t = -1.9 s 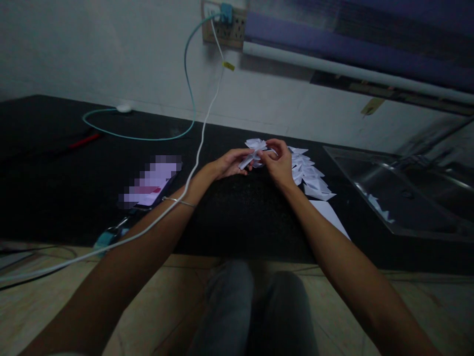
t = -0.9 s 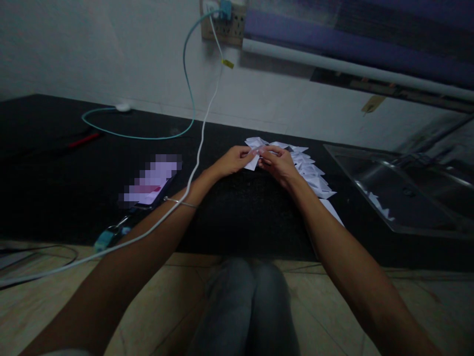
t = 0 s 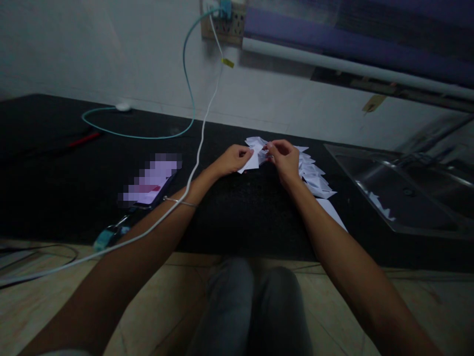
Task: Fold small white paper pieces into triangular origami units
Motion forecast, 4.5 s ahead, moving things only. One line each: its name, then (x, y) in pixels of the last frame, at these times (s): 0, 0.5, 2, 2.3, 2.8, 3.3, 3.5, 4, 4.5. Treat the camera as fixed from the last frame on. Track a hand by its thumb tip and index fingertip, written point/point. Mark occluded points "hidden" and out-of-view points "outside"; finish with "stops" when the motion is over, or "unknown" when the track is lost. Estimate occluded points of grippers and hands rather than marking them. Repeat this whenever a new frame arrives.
white folded origami paper: (251, 161) (252, 161) (250, 146) (247, 143) (249, 145) (248, 143) (251, 140) stops
left hand: (255, 151)/(248, 163) (255, 153)/(251, 159) (247, 132)/(244, 142) (245, 128)/(241, 140) (245, 132)/(243, 141) (251, 141)/(248, 147) (255, 145)/(251, 155) (256, 141)/(251, 158) (255, 143)/(249, 159)
right hand: (267, 143)/(267, 147) (259, 148)/(258, 149) (254, 154)/(256, 150) (250, 157)/(249, 159) (246, 159)/(246, 161) (251, 158)/(251, 159) (252, 156)/(252, 160) (249, 158)/(249, 161) (251, 156)/(250, 165)

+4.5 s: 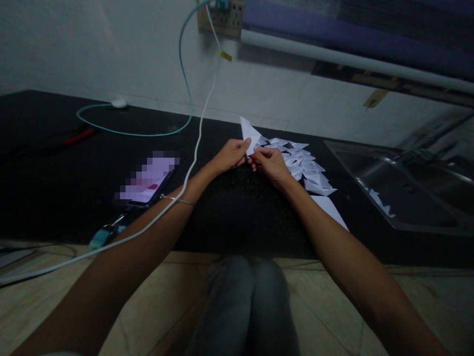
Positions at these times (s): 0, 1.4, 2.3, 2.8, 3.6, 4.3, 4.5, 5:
white folded origami paper: (250, 135) (249, 134) (256, 134) (252, 142) (248, 147) (254, 150) stops
left hand: (254, 140)/(248, 156) (252, 140)/(246, 158) (255, 136)/(253, 154) (250, 144)/(251, 143) (253, 149)/(255, 146) (256, 140)/(260, 153) (256, 144)/(257, 153) (253, 137)/(252, 156)
right hand: (250, 153)/(249, 162) (250, 149)/(251, 153) (254, 152)/(256, 155) (254, 155)/(253, 158) (251, 153)/(256, 146) (261, 146)/(256, 145) (264, 141)/(259, 142) (256, 146)/(258, 153)

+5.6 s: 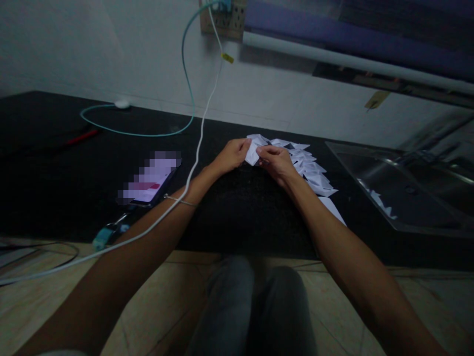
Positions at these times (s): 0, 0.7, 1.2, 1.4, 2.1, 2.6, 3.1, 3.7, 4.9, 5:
left hand: (255, 141)/(252, 156) (261, 151)/(256, 164) (261, 149)/(258, 161) (260, 142)/(259, 163) (255, 146)/(256, 139) (256, 152)/(258, 141) (255, 141)/(253, 142) (255, 143)/(254, 143) (255, 145)/(250, 143) (255, 145)/(249, 143)
right hand: (255, 150)/(257, 152) (259, 146)/(259, 149) (260, 145)/(260, 146) (260, 145)/(261, 146) (258, 147)/(263, 142) (262, 143)/(267, 142) (263, 140)/(260, 142) (265, 140)/(260, 145) (259, 144)/(263, 137) (259, 143)/(262, 140)

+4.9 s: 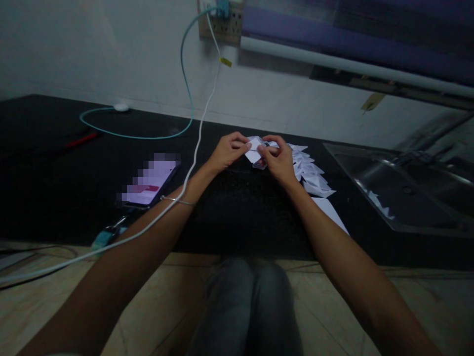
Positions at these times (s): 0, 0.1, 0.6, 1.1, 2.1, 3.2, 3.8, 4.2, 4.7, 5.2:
left hand: (253, 147)/(248, 145) (253, 147)/(247, 145) (255, 152)/(252, 149) (257, 149)/(255, 152) (252, 147)/(253, 146) (254, 140)/(256, 149) (256, 148)/(256, 153) (252, 142)/(255, 155) (255, 144)/(251, 162) (262, 156)/(248, 172)
right hand: (257, 146)/(261, 140) (257, 145)/(260, 142) (257, 147)/(258, 152) (258, 145)/(258, 150) (260, 147)/(260, 145) (262, 149)/(256, 146) (260, 145)/(257, 150) (258, 147)/(258, 150) (255, 150)/(255, 152) (254, 152)/(256, 154)

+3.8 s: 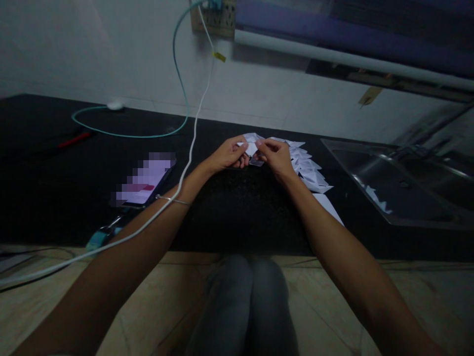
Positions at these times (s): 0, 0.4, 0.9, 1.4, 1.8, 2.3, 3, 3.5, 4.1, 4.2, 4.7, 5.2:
left hand: (253, 145)/(253, 150) (249, 139)/(252, 153) (252, 140)/(248, 159) (259, 153)/(245, 169) (257, 148)/(247, 163) (254, 150)/(254, 153) (252, 141)/(254, 148) (250, 141)/(257, 162) (256, 146)/(254, 165) (254, 140)/(255, 164) (253, 140)/(254, 159) (255, 144)/(253, 156)
right hand: (257, 142)/(254, 147) (255, 144)/(255, 147) (252, 147)/(252, 149) (251, 149)/(253, 151) (254, 144)/(255, 149) (249, 151)/(252, 148) (250, 152)/(254, 146) (250, 156)/(249, 148) (251, 145)/(253, 155) (252, 145)/(253, 154) (250, 150)/(253, 159) (252, 146)/(255, 157)

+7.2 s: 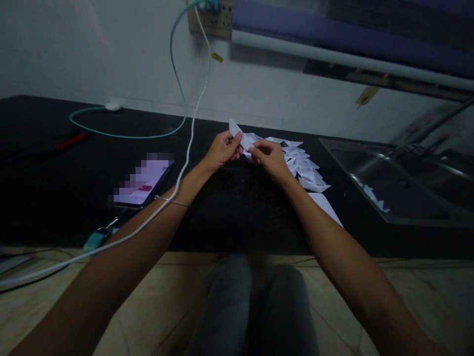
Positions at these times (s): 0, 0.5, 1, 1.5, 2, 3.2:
white folded origami paper: (241, 136) (243, 138) (246, 147) (246, 155) (253, 165) (257, 167)
flat white paper sheet: (323, 206) (323, 206) (323, 206) (323, 206) (323, 206) (339, 222)
left hand: (246, 132)/(246, 144) (252, 141)/(247, 158) (245, 139)/(242, 146) (250, 148)/(248, 155) (249, 163)/(246, 166) (250, 159)/(244, 165)
right hand: (247, 147)/(250, 155) (248, 145)/(248, 157) (248, 153)/(249, 152) (250, 159)/(249, 156) (257, 167)/(257, 165) (338, 268)/(331, 219)

